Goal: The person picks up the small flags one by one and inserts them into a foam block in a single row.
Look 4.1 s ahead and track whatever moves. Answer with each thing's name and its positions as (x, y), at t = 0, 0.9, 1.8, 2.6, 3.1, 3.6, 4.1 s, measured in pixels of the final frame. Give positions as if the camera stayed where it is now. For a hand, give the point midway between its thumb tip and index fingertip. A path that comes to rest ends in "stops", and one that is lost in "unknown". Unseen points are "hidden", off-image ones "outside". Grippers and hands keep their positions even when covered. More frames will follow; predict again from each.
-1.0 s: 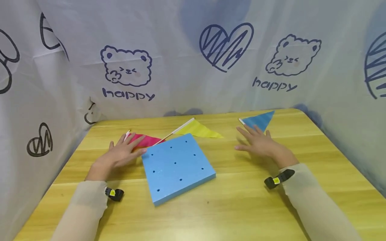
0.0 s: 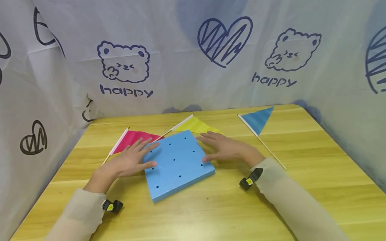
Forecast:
blue foam block with holes: (176, 163) (180, 164) (195, 161) (209, 159) stops
left hand: (159, 152) (170, 168) (181, 164) (193, 162) (191, 160) (186, 160) (185, 160)
right hand: (198, 147) (194, 158) (210, 159) unknown

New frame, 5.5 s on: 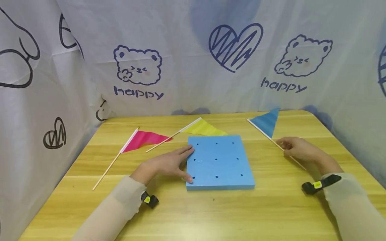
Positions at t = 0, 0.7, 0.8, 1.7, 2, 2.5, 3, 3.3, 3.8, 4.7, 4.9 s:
small blue flag: (266, 126) (267, 125) (266, 125) (274, 117) (279, 112) (275, 111) (272, 108) (271, 103) (264, 93) (247, 88) (247, 90)
right hand: (274, 146) (275, 147) (276, 146) (274, 138) (274, 133) (271, 132) (267, 131) (263, 127) (251, 119) (234, 115) (234, 116)

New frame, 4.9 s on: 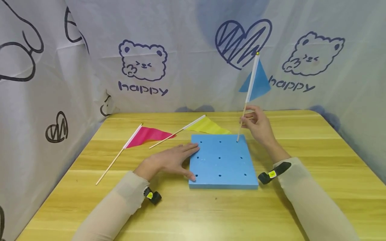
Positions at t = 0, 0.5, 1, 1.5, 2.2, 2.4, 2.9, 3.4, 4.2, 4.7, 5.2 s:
small blue flag: (254, 88) (251, 91) stops
right hand: (239, 114) (238, 117) (236, 120) (236, 122) (236, 121) (235, 122) (235, 122) (237, 124) (239, 125) (237, 133) (234, 146)

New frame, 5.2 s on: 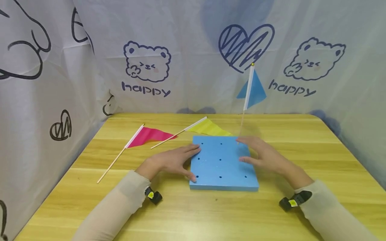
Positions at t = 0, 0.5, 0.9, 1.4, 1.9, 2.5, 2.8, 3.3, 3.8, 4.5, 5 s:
small yellow flag: (203, 127) (203, 127) (203, 127) (203, 127) (203, 127) (203, 127) (203, 127) (203, 128) (205, 130) (203, 128) (203, 118)
right hand: (235, 148) (232, 161) (231, 166) (232, 168) stops

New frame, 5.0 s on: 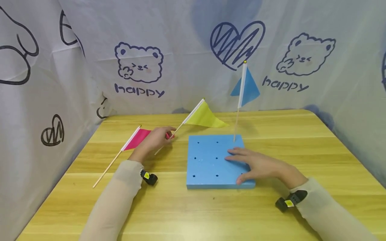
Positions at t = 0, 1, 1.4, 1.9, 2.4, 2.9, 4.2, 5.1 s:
small yellow flag: (198, 117) (200, 94) (203, 87) (212, 81) (218, 83) (223, 90) (225, 93) (225, 93)
left hand: (175, 134) (187, 124) (196, 119) (207, 116) (214, 117) (217, 123) (215, 125) (198, 129)

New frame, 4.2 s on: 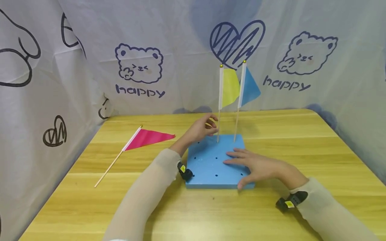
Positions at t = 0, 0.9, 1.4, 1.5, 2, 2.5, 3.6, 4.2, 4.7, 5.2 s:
left hand: (216, 125) (198, 129) (183, 133) (179, 135) (164, 140) (152, 144) (131, 152) (124, 155) (123, 156) (120, 158)

